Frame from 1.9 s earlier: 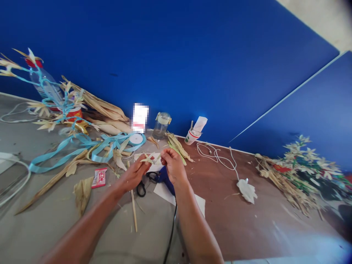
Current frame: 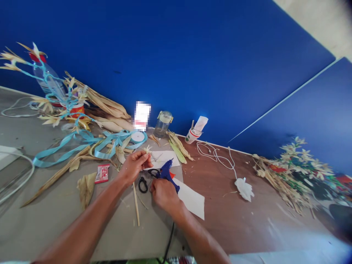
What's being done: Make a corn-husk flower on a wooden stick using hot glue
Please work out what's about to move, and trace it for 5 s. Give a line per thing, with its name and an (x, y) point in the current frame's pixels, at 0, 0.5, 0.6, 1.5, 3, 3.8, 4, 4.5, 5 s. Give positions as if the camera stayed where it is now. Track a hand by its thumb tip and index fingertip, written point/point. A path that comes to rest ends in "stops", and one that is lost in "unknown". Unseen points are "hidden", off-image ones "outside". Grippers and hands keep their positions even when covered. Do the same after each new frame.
blue hot glue gun: (167, 172) (166, 172) (167, 172) (182, 165) (164, 169) stops
right hand: (155, 189)/(152, 191) (172, 183)/(171, 177) (171, 184)/(171, 176) (178, 175)/(178, 169) (158, 179)/(158, 175) (158, 178)/(157, 176) (158, 178)/(157, 176) (158, 179)/(158, 178) (158, 180)/(158, 179)

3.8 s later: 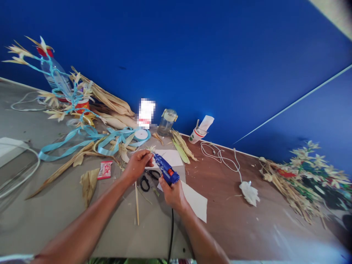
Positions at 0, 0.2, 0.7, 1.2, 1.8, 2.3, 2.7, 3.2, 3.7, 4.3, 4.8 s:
blue hot glue gun: (166, 169) (166, 170) (166, 170) (166, 170) (167, 170) (167, 170) (169, 169) (170, 169) (169, 169) (173, 167) (168, 170)
right hand: (160, 178)/(159, 175) (160, 178)/(159, 175) (160, 179)/(160, 177) (160, 179)/(160, 178) (160, 178)/(161, 178) (160, 178)/(160, 177) (161, 177)/(162, 178) (161, 177)/(163, 182) (161, 178)/(161, 182) (165, 176)/(165, 179) (161, 178)/(161, 178)

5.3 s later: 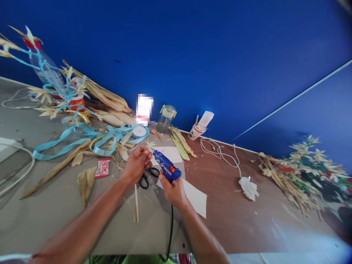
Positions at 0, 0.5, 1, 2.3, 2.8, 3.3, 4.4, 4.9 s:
blue hot glue gun: (167, 166) (167, 166) (167, 166) (165, 166) (167, 168) (172, 168) (175, 177) (175, 177)
left hand: (153, 150)/(148, 152) (153, 150)/(148, 152) (153, 150)/(148, 152) (153, 150)/(148, 152) (153, 150)/(148, 152) (148, 148)/(144, 149) stops
right hand: (160, 175)/(160, 178) (159, 175)/(160, 175) (159, 175)/(160, 174) (158, 175)/(160, 175) (159, 175)/(160, 175) (170, 177)/(171, 168) (157, 185)/(154, 187) (156, 188)/(154, 187)

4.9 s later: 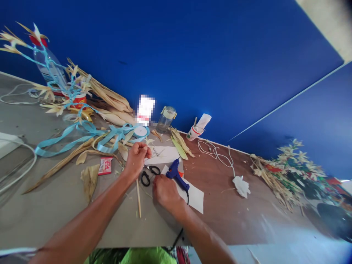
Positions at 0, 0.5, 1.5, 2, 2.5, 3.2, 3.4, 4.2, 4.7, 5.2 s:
small corn-husk flower: (147, 143) (148, 144) (151, 147) (154, 147) stops
thin corn-husk petal: hidden (163, 163) (154, 147) hidden hidden hidden hidden hidden hidden hidden
left hand: (150, 145)/(146, 147) (149, 148)/(147, 148) (154, 150)/(152, 151) (156, 150)/(152, 152) (157, 151)/(155, 150) (155, 152)/(156, 150) (156, 153)/(157, 151) (155, 151)/(156, 151) (154, 149)/(155, 151) (154, 149)/(154, 153)
right hand: (157, 185)/(154, 185) (161, 170)/(162, 163) (156, 147)/(153, 146) (159, 147)/(156, 145) (159, 146)/(157, 144) (158, 147)/(156, 146) (158, 147)/(156, 146) (158, 146)/(157, 146) (157, 148)/(156, 144) (167, 142)/(164, 141)

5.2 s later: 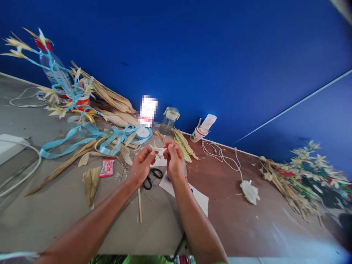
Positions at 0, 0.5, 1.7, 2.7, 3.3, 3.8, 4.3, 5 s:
small corn-husk flower: (157, 150) (153, 147) (160, 148) (155, 147) (158, 150) (161, 152) (163, 155) (163, 156)
left hand: (156, 152)/(156, 155) (153, 151)/(155, 154) (160, 153)/(158, 155) (155, 152)/(153, 152) (157, 154)/(157, 155) (158, 156)/(159, 156) (160, 159)/(163, 157) (161, 161)/(163, 159)
right hand: (170, 144)/(167, 144) (158, 152)/(157, 146) (160, 153)/(161, 147) (170, 146)/(166, 150) (163, 150)/(162, 148) (168, 149)/(167, 147) (168, 152)/(169, 153) (166, 156)/(165, 154)

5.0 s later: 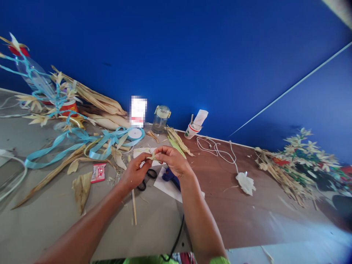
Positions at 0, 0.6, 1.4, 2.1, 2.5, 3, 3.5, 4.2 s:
left hand: (152, 162)/(154, 160) (155, 168)/(155, 168) (154, 162)/(152, 163) (154, 162)/(152, 162) (153, 161)/(151, 162) (151, 161)/(151, 159) (151, 161)/(150, 161) (151, 163)/(150, 163)

